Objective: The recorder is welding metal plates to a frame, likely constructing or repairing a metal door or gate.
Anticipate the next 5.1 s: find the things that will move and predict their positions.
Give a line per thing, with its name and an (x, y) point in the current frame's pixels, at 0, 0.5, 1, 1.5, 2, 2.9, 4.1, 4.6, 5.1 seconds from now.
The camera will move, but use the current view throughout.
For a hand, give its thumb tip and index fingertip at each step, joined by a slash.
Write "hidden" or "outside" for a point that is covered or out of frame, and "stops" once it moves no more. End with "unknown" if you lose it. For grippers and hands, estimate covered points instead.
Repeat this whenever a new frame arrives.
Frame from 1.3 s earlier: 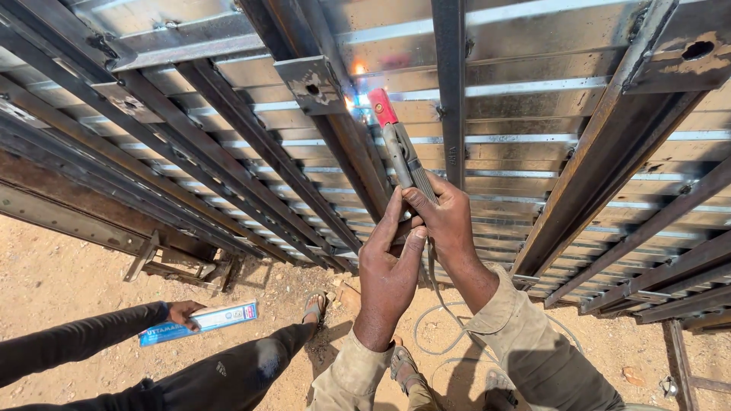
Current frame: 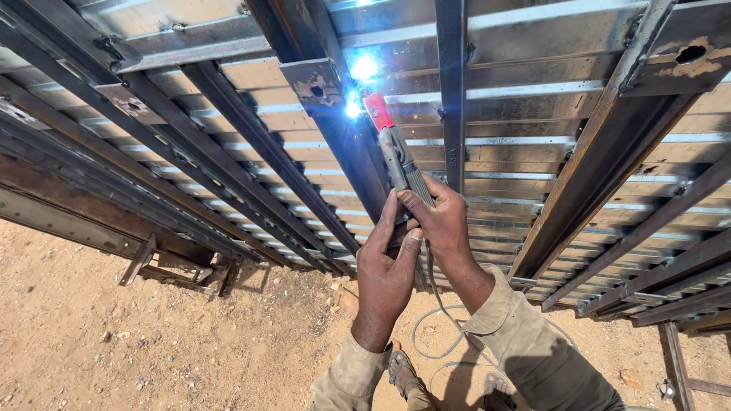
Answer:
welding electrode holder with red tip: (396, 154) (406, 148) (388, 120) (386, 113) (387, 112) (387, 108) (421, 108) (518, 223) (534, 354)
left hand: (419, 233)/(392, 190) (427, 245)/(397, 197) (414, 224)/(379, 174) (415, 218)/(377, 166) (415, 219)/(378, 166) (411, 214)/(375, 162) (443, 223)/(409, 164) (430, 291)/(431, 252) (377, 344)/(379, 324)
right hand: (400, 194)/(403, 178) (404, 199)/(414, 174) (384, 173)/(396, 142) (381, 166)/(395, 136) (383, 165)/(395, 136) (380, 161)/(393, 133) (417, 161)/(427, 135) (490, 273)/(491, 235) (514, 347)/(507, 357)

